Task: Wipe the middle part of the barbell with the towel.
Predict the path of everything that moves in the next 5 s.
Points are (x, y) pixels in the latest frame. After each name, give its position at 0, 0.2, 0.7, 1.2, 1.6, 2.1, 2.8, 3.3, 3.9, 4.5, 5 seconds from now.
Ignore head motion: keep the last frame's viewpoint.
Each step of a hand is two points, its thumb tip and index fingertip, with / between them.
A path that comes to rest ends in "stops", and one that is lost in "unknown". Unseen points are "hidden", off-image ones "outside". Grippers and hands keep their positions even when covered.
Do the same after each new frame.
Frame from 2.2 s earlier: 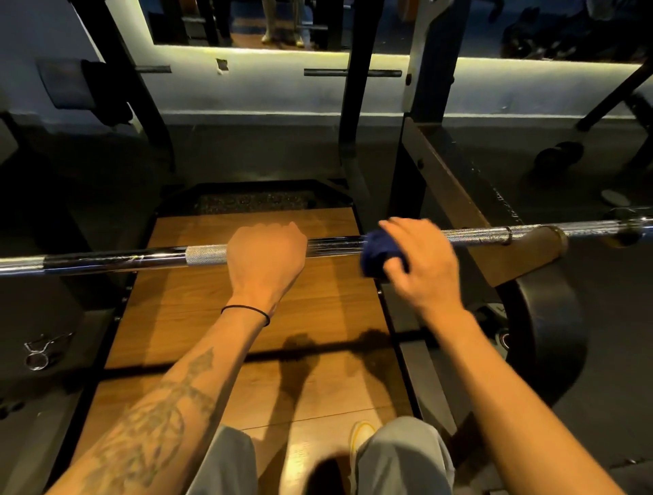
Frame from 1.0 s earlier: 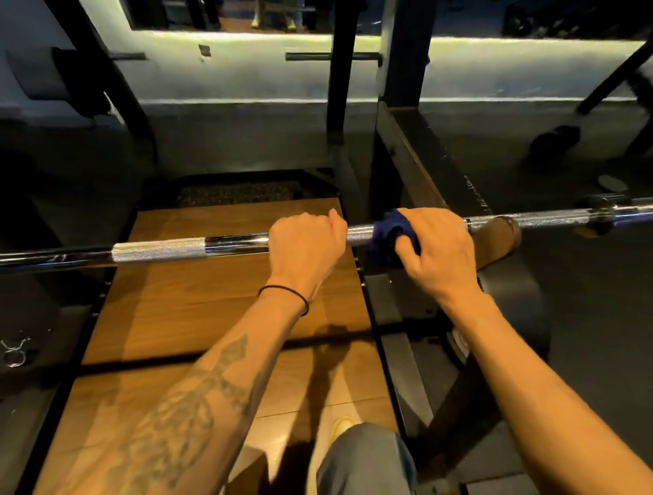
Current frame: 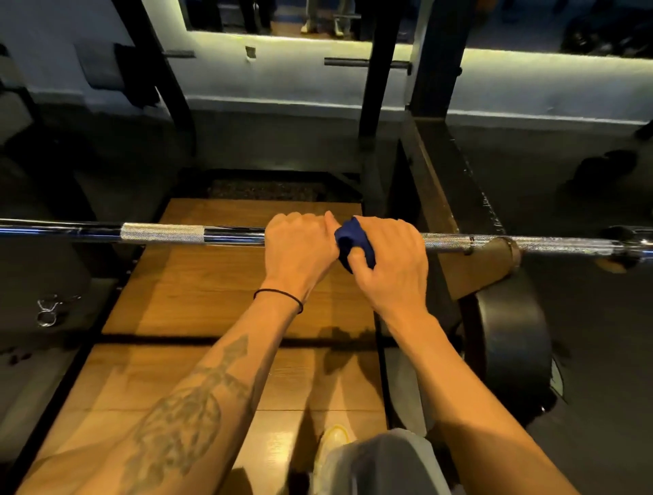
dark blue towel: (355, 242) (375, 249) (389, 241) (385, 234) (413, 233) (398, 236) (367, 251) (403, 243) (381, 231) (363, 249) (391, 242)
right hand: (358, 241)/(358, 221) (384, 240)/(379, 223) (402, 229)/(398, 226) (396, 229)/(398, 217) (424, 233)/(427, 217) (411, 240)/(420, 215) (386, 249)/(382, 219) (419, 239)/(415, 220) (387, 238)/(395, 213) (382, 244)/(376, 222) (406, 238)/(401, 228)

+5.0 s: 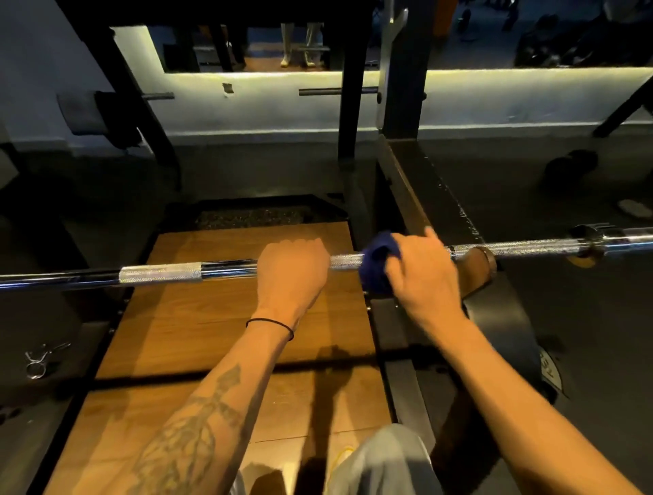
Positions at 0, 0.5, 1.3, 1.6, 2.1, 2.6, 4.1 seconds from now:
dark blue towel: (380, 260) (389, 249) (356, 247) (224, 268) (337, 252) (396, 255) (528, 182)
left hand: (317, 243)/(307, 266) (209, 246)/(205, 275) (209, 244)/(206, 277) (208, 247)/(204, 276) (208, 260)/(205, 277) (267, 244)/(261, 270) (420, 233)/(410, 254)
right hand: (392, 255)/(387, 246) (399, 246)/(397, 248) (364, 253)/(363, 252) (237, 272)/(237, 261) (347, 255)/(346, 255) (410, 258)/(404, 251) (534, 185)/(517, 174)

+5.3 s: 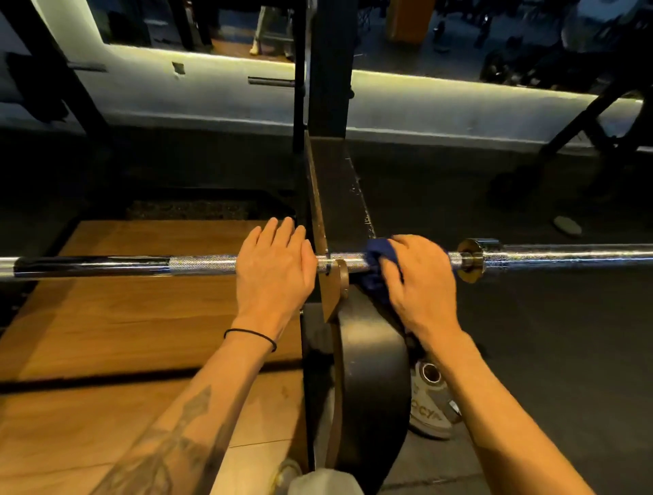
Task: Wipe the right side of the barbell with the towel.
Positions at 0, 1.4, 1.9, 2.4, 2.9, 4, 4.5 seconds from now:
dark blue towel: (380, 261) (374, 257) (381, 255) (410, 254) (413, 258) (399, 265) (361, 256)
left hand: (304, 239)/(295, 227) (303, 240)/(296, 244) (301, 241)/(294, 241) (302, 242)/(295, 241) (300, 242)/(294, 239) (303, 235)/(294, 249) (302, 238)/(293, 250)
right hand: (388, 258)/(389, 242) (380, 267)/(380, 241) (386, 261)/(387, 238) (419, 235)/(422, 249) (418, 248)/(413, 229) (366, 273)/(352, 238) (362, 264)/(354, 236)

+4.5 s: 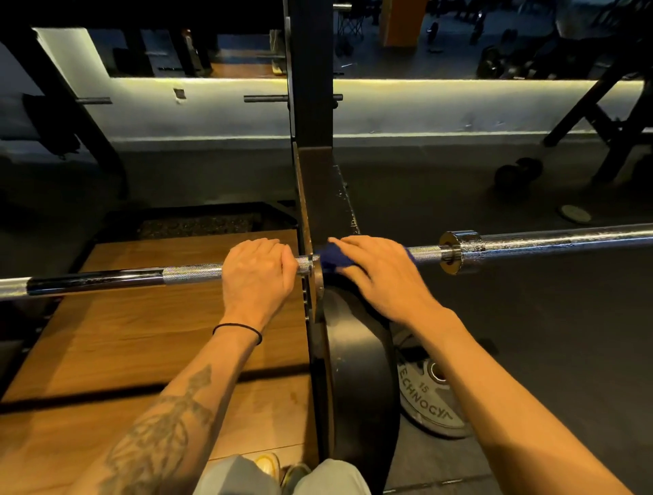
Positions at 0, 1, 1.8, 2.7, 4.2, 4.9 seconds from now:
dark blue towel: (342, 257) (373, 263) (350, 252) (359, 261) (359, 254) (386, 268)
right hand: (342, 265)/(334, 239) (316, 251)/(318, 240) (351, 255)/(346, 245) (330, 260)/(324, 234) (364, 260)/(362, 235) (340, 256)/(343, 233)

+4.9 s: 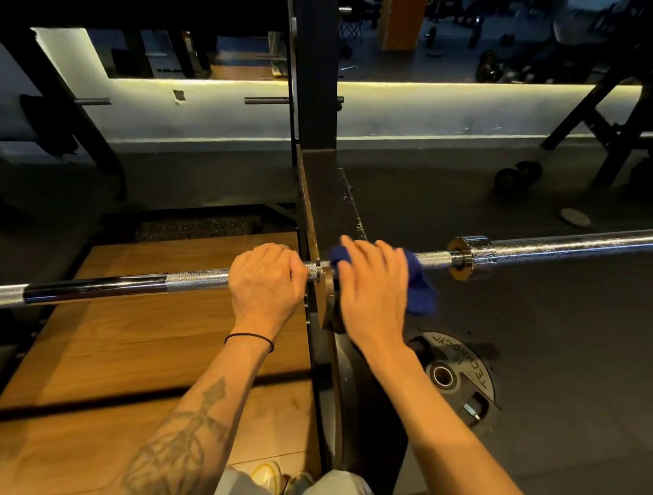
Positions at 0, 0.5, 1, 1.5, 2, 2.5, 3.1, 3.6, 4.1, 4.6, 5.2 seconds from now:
dark blue towel: (398, 274) (385, 272) (347, 261) (354, 263) (384, 268) (401, 270) (404, 280) (404, 258) (471, 351) (517, 261) (513, 265)
left hand: (290, 250)/(285, 261) (291, 250)/(287, 260) (291, 249)/(287, 260) (291, 253)/(287, 262) (291, 251)/(287, 258) (289, 248)/(285, 261) (289, 252)/(281, 270) (399, 233)/(406, 222) (426, 254)/(411, 266) (422, 254)/(409, 258) (424, 254)/(410, 256)
right hand: (351, 261)/(353, 237) (350, 270)/(350, 241) (342, 269)/(338, 241) (366, 270)/(361, 243) (395, 258)/(392, 244) (417, 244)/(417, 263) (416, 244)/(417, 269) (411, 260)/(410, 262) (519, 324)/(502, 328) (461, 246)/(462, 215) (501, 279)/(497, 247)

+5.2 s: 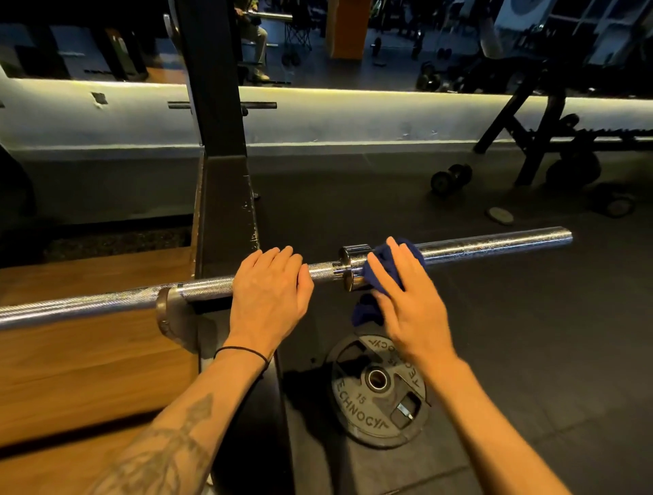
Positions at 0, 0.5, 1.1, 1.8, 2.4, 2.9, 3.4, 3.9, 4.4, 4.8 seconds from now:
dark blue towel: (388, 269) (367, 263) (404, 273) (478, 249) (452, 246) (461, 258) (440, 260) (435, 259) (440, 259) (483, 254)
right hand: (377, 285)/(374, 253) (341, 286)/(335, 257) (388, 267)/(386, 238) (463, 245)/(467, 229) (425, 244)/(420, 232) (421, 260)/(426, 237) (390, 256)/(386, 238) (389, 261)/(384, 239) (394, 259)/(392, 239) (442, 245)/(442, 231)

